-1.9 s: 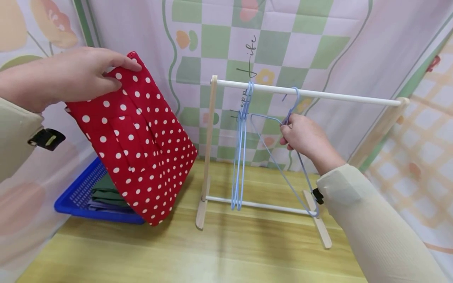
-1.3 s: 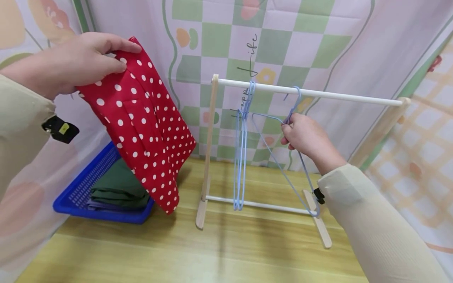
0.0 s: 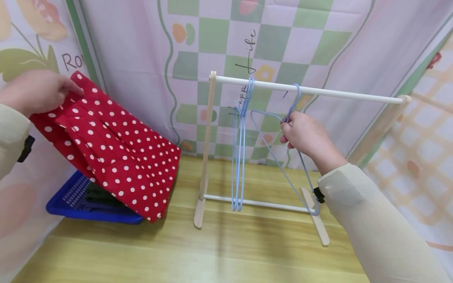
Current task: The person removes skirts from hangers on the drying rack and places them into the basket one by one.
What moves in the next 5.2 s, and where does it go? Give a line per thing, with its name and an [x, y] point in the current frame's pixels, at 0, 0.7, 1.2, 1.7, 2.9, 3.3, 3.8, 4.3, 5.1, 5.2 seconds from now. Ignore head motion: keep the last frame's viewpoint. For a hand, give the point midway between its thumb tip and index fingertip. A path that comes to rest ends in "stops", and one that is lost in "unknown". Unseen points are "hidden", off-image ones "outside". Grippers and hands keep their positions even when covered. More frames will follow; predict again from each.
red polka-dot skirt: [115, 151] [114, 161] [112, 168] [118, 176] [127, 169] stops
light blue wire hanger: [287, 152] [286, 152] [286, 152] [286, 151] [285, 151] [285, 152] [284, 151] [281, 152] [264, 152] [263, 152]
left hand: [83, 96] [80, 122] [88, 130] [120, 137] [164, 169] [164, 176] [164, 180] stops
right hand: [292, 127] [291, 127] [291, 127] [290, 127] [291, 127] [291, 127] [291, 127] [288, 127] [271, 126] [270, 125]

